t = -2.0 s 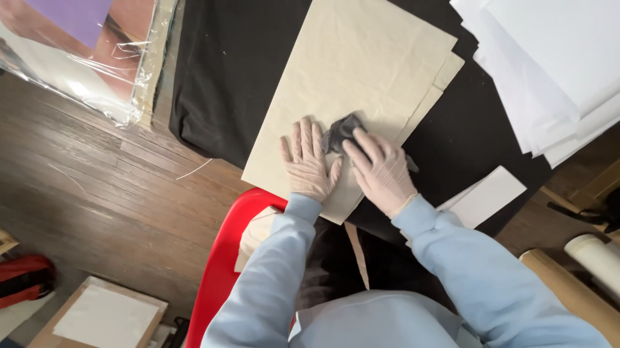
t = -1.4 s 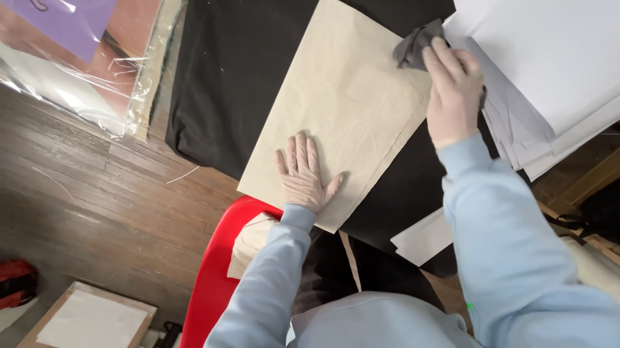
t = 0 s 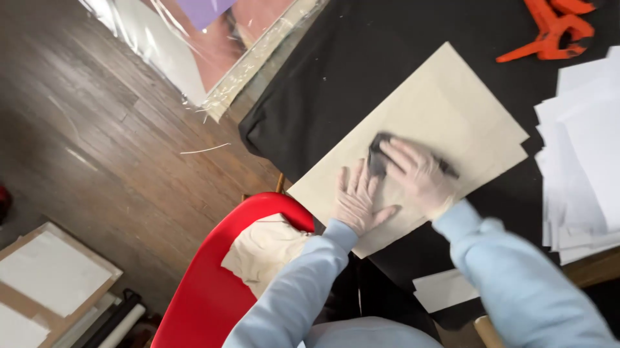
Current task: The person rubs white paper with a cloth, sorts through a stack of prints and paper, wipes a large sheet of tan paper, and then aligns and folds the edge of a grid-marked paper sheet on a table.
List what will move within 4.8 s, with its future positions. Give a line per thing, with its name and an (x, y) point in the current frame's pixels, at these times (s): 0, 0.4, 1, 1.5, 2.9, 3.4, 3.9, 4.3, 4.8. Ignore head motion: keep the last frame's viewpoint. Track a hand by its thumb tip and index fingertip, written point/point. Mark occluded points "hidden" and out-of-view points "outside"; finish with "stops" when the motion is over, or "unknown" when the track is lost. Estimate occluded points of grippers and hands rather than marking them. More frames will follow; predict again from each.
dark gray cloth: (384, 153) (426, 94) (400, 106) (379, 205) (407, 225) (461, 220) (516, 117) (448, 111) (437, 71)
left hand: (396, 207)/(373, 165) (391, 208)/(369, 161) (489, 157)/(481, 101) (475, 168)/(500, 112) (444, 137)/(482, 124) (419, 182)/(429, 154) (416, 207)/(400, 170) (418, 210)/(405, 173) (418, 212)/(407, 176)
right hand: (398, 175)/(384, 159) (435, 122)/(424, 102) (394, 141)/(398, 108) (333, 222)/(328, 211) (414, 238)/(400, 228) (461, 244)/(449, 231) (515, 142)/(511, 125) (461, 133)/(452, 118) (444, 107)/(430, 91)

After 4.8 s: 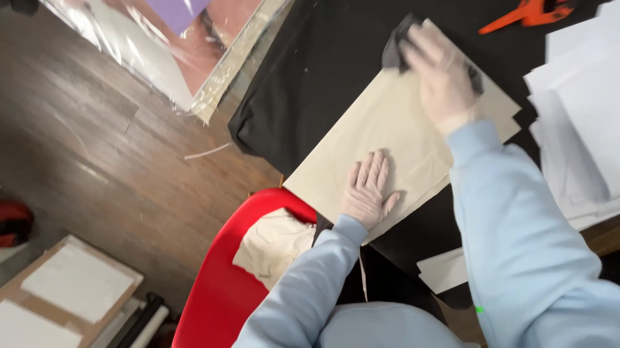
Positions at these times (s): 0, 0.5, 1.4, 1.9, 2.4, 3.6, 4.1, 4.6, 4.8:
dark gray cloth: (401, 44) (388, 79) (414, 200) (448, 188) (480, 232) (516, 259) stops
folded tan paper: (397, 133) (397, 133) (397, 133) (397, 133) (396, 148) (329, 118) stops
pink art print with white back: hidden hidden hidden hidden hidden (391, 177) (396, 166) (403, 199) (436, 210)
left hand: (400, 197)/(386, 160) (503, 140)/(474, 92) (435, 128)/(467, 104) (425, 132)/(468, 110) (351, 156)/(325, 123) (251, 88)/(262, 81) (343, 161)/(338, 136) (336, 186)/(340, 165) (345, 190)/(351, 161)
right hand: (412, 82)/(396, 67) (391, 118)/(384, 90) (372, 221)/(361, 211) (431, 203)/(418, 197) (477, 244)/(479, 230) (400, 228)/(427, 214) (405, 206)/(422, 193) (433, 235)/(444, 216) (473, 262)/(490, 239)

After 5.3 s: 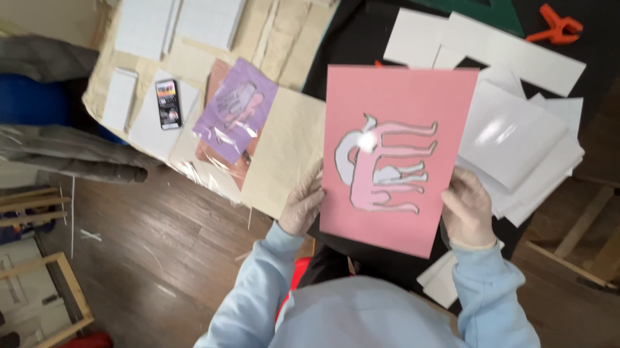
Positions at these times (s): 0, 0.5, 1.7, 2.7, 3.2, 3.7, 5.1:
pink art print with white back: (392, 159) (410, 120) (398, 126) (315, 46) outside outside outside
left hand: (325, 195)/(327, 159) (330, 163)/(337, 126) (317, 166)/(321, 134) (269, 74)/(281, 60) outside outside outside
right hand: (444, 195)/(447, 171) (471, 155)/(476, 126) (461, 171)/(467, 143) (342, 65)/(347, 42) outside outside outside

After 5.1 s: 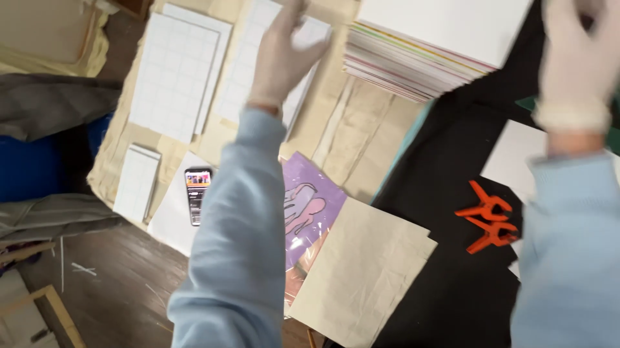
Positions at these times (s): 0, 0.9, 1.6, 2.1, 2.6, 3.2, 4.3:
white sheet with green grid: (254, 63) (282, 78) (316, 275) outside outside outside outside
left hand: (327, 56)/(305, 14) (296, 129)/(285, 96) (256, 270)/(255, 248) outside outside outside outside
right hand: (553, 35)/(554, 21) (447, 309)/(444, 294) outside outside outside outside outside

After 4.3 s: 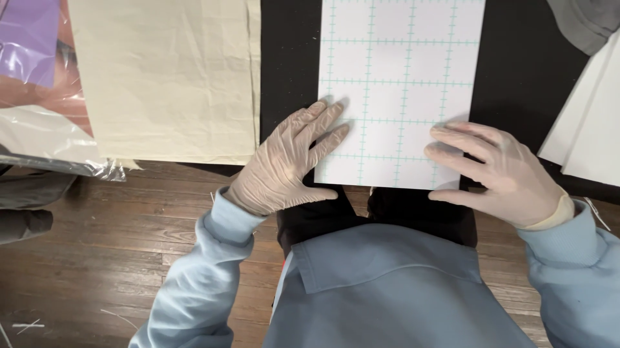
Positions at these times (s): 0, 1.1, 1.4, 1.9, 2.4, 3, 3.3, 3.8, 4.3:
white sheet with green grid: (395, 82) (384, 75) (383, 80) (388, 80) (388, 79) (389, 77) (392, 73) (391, 73) (388, 77)
left hand: (342, 199)/(347, 123) (326, 187)/(336, 125) (329, 193)/(329, 130) (371, 194)/(334, 130) (370, 184)/(334, 130) (370, 170)/(332, 124) (400, 243)/(395, 216) (406, 230)/(397, 177) (400, 219)/(390, 168)
right hand: (436, 200)/(430, 154) (437, 185)/(428, 168) (429, 182)/(428, 173) (430, 176)/(435, 169) (433, 173)/(437, 165) (433, 167)/(438, 160) (436, 168)/(441, 159) (437, 165)/(443, 158) (422, 201)/(421, 183)

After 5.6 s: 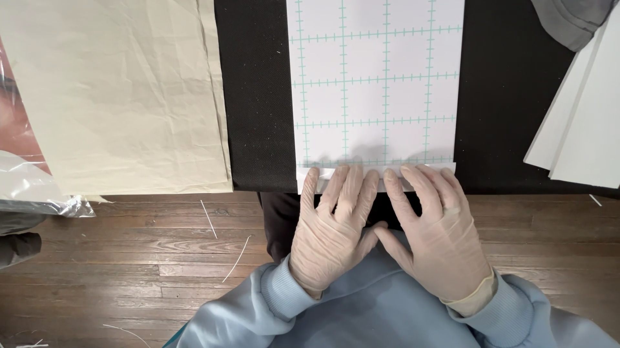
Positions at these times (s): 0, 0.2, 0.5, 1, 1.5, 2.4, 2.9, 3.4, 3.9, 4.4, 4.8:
white sheet with green grid: (375, 79) (375, 79) (379, 79) (378, 80) (377, 80) (380, 80) (374, 78) (375, 78) (367, 77) (360, 76) (371, 81)
left hand: (382, 228)/(374, 175) (383, 227)/(373, 174) (381, 225)/(369, 173) (383, 230)/(368, 177) (377, 230)/(366, 174) (374, 227)/(365, 172) (372, 226)/(359, 168) (371, 222)/(357, 169) (379, 229)/(362, 167) (370, 228)/(353, 166) (376, 229)/(357, 165)
right hand: (375, 231)/(390, 178) (374, 230)/(389, 175) (375, 232)/(391, 176) (374, 238)/(391, 175) (373, 235)/(391, 173) (377, 236)/(400, 173) (376, 237)/(398, 172) (379, 235)/(403, 170) (379, 231)/(393, 172) (418, 224)/(429, 172) (443, 211)/(443, 180)

